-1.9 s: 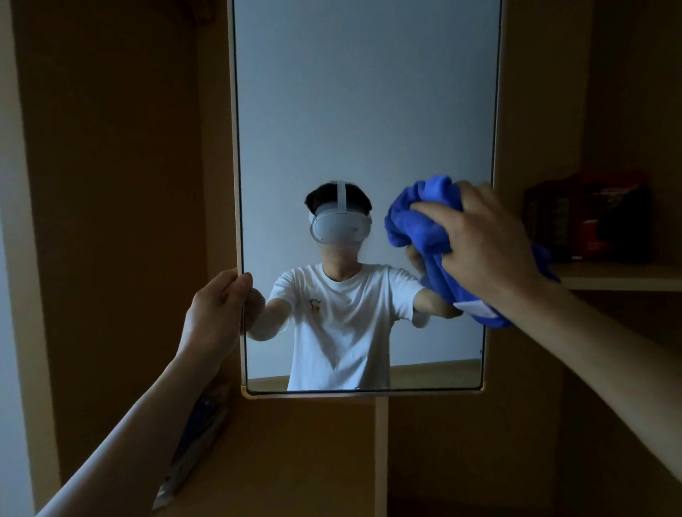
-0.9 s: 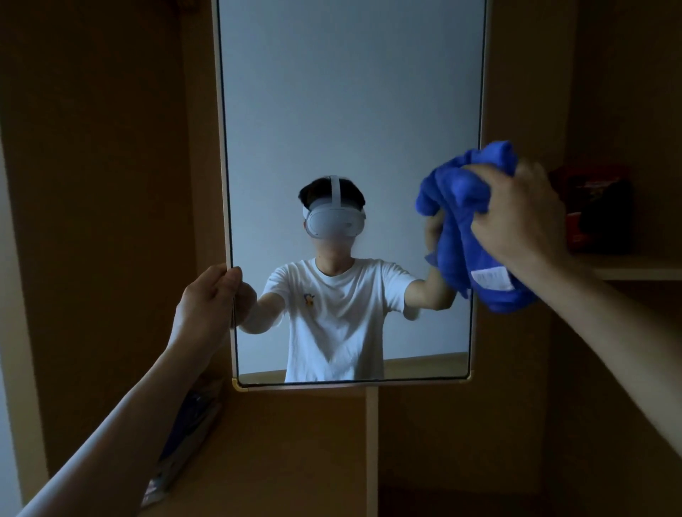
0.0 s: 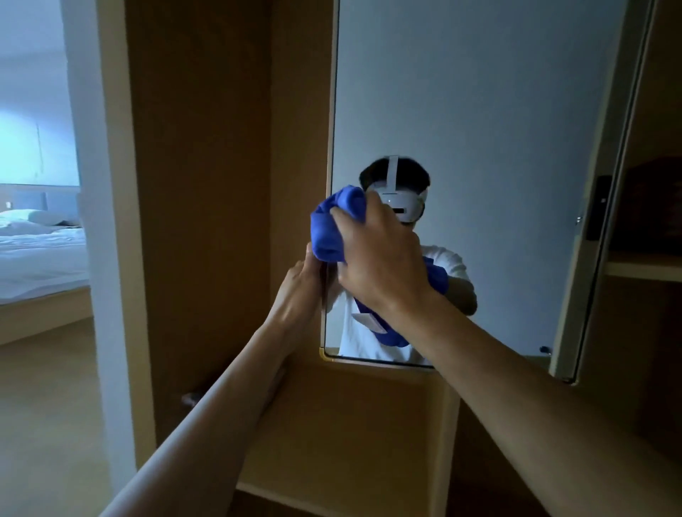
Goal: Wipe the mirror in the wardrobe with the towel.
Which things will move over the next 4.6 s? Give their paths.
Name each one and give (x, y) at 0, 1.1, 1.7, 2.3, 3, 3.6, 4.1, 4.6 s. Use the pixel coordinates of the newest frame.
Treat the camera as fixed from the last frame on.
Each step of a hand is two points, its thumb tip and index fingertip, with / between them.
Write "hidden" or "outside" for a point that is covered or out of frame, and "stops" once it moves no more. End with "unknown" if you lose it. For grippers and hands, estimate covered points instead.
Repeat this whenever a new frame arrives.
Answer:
blue towel: (357, 250) (389, 297) (418, 324) (437, 345) (526, 335) (579, 326) (595, 317) (557, 313)
left hand: (319, 242)/(346, 273) (321, 282)/(336, 300) (323, 289)/(330, 316) (323, 293)/(333, 309) (321, 296)/(334, 312) (319, 297)/(332, 303) (319, 297)/(338, 312) (324, 298)/(338, 318)
right hand: (350, 254)/(345, 216) (380, 306)/(354, 266) (401, 341)/(376, 294) (420, 369)/(400, 320) (501, 335)/(489, 287) (566, 320)/(558, 279) (605, 299)/(611, 253) (565, 287)/(578, 267)

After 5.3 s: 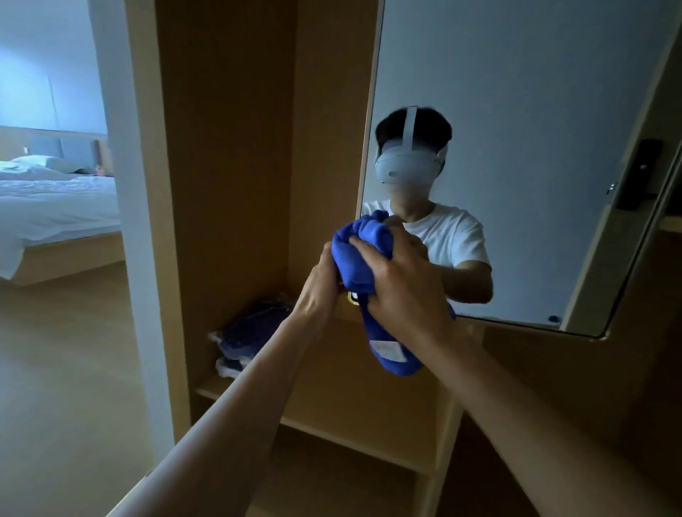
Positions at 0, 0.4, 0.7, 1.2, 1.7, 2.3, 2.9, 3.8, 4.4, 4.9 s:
blue towel: (371, 282) (412, 271) (403, 303) (432, 307) (479, 318) (594, 317) (632, 355) (426, 334) (450, 346) (397, 323)
left hand: (332, 239)/(366, 250) (326, 247)/(364, 261) (342, 254)/(369, 264) (347, 266)/(363, 271) (358, 273)/(368, 275) (354, 271)/(360, 270) (354, 270)/(361, 275) (351, 276)/(359, 274) (348, 274)/(362, 281) (349, 275)/(371, 281)
right hand: (367, 279)/(356, 233) (400, 284)/(380, 241) (380, 311)/(364, 287) (405, 310)/(381, 275) (465, 328)/(442, 290) (573, 326)/(567, 280) (624, 358)/(637, 307) (413, 336)/(402, 302) (434, 359)/(432, 313) (382, 333)/(370, 296)

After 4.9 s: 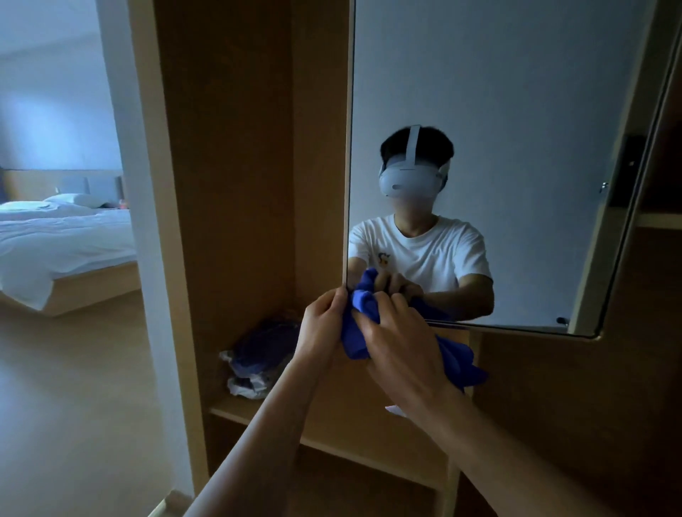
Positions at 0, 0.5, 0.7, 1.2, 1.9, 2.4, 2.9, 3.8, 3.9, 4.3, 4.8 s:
blue towel: (389, 333) (418, 294) (422, 251) (450, 9) outside outside outside outside outside outside outside
left hand: (343, 289)/(363, 294) (337, 252)/(358, 281) (344, 197)/(364, 220) outside outside outside outside outside outside outside outside
right hand: (375, 343)/(362, 307) (405, 323)/(386, 270) (415, 272)/(388, 223) (436, 31)/outside outside outside outside outside outside outside outside

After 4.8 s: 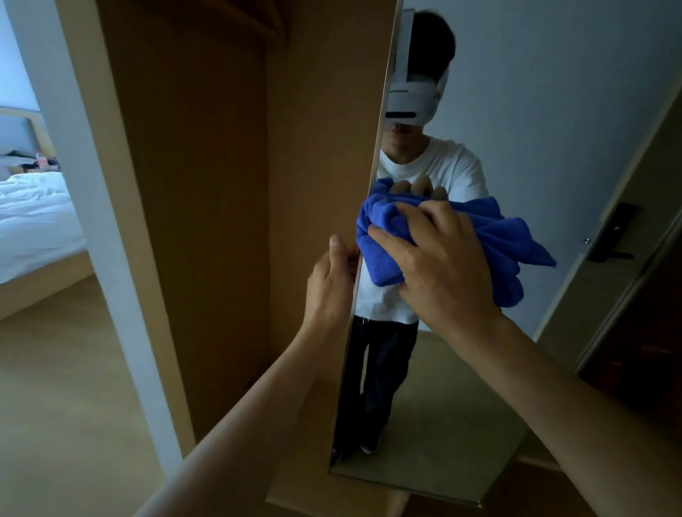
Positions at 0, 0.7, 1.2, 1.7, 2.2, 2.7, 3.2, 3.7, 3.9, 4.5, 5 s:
blue towel: (432, 245) (404, 373) (385, 434) (373, 477) (370, 494) (373, 490) (412, 450) (448, 447) (454, 457) (452, 423) (484, 328)
left hand: (333, 234)/(372, 251) (323, 338)/(348, 353) (316, 392)/(347, 407) (311, 421)/(335, 437) (313, 420)/(336, 443) (326, 408)/(341, 420) (339, 338)/(352, 353) (348, 328)/(355, 333) (351, 332)/(356, 338) (369, 316)/(359, 295) (385, 257)/(390, 236)
right hand: (407, 260)/(381, 223) (374, 378)/(357, 350) (357, 429)/(346, 412) (346, 473)/(337, 460) (348, 503)/(332, 480) (363, 507)/(344, 471) (394, 472)/(370, 428) (429, 474)/(406, 427) (436, 481)/(409, 437) (443, 465)/(414, 417) (466, 343)/(437, 304)

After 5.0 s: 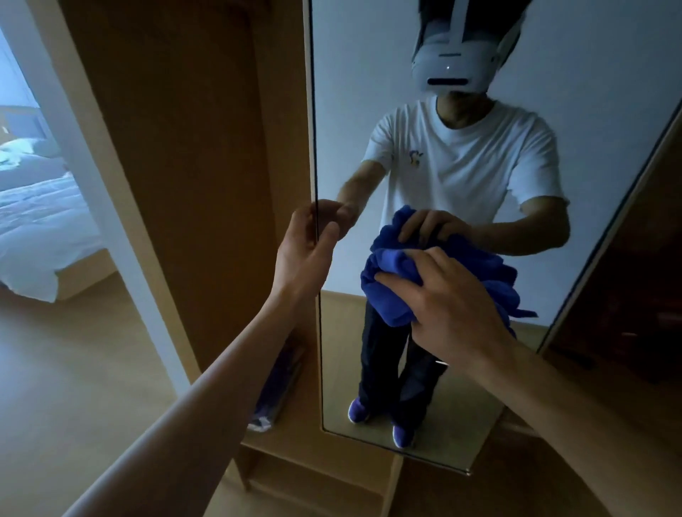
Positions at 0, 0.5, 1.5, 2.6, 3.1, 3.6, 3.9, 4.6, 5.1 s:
blue towel: (432, 293) (453, 131) outside (467, 105) (438, 220) (430, 280) (424, 312) (412, 375) (402, 419)
left hand: (333, 228)/(336, 206) (343, 84)/(321, 75) outside (354, 98)/(301, 45) (352, 176)/(309, 134) (341, 227)/(321, 202) (336, 262)/(331, 255) (343, 344)/(333, 332) (342, 390)/(331, 366)
right hand: (414, 308)/(386, 271) (429, 154)/(393, 100) outside (435, 131)/(398, 80) (404, 231)/(381, 193) (396, 286)/(373, 254) (389, 317)/(371, 291) (380, 372)/(370, 354) (374, 416)/(366, 406)

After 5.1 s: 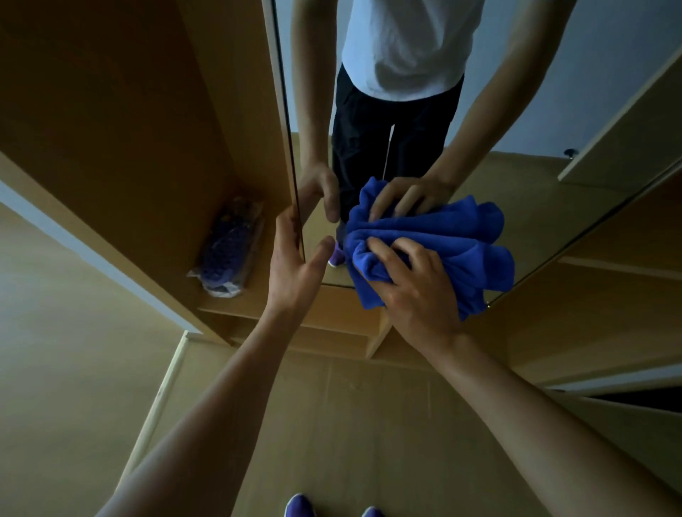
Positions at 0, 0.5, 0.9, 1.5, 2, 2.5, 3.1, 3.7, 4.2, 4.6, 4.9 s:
blue towel: (426, 269) (408, 314) (440, 301) outside hidden hidden hidden hidden hidden hidden hidden
left hand: (329, 238)/(307, 204) (325, 242)/(306, 213) (335, 199)/(304, 157) unknown
right hand: (384, 269)/(369, 257) (390, 328)/(364, 307) (427, 324)/(390, 289) outside unknown

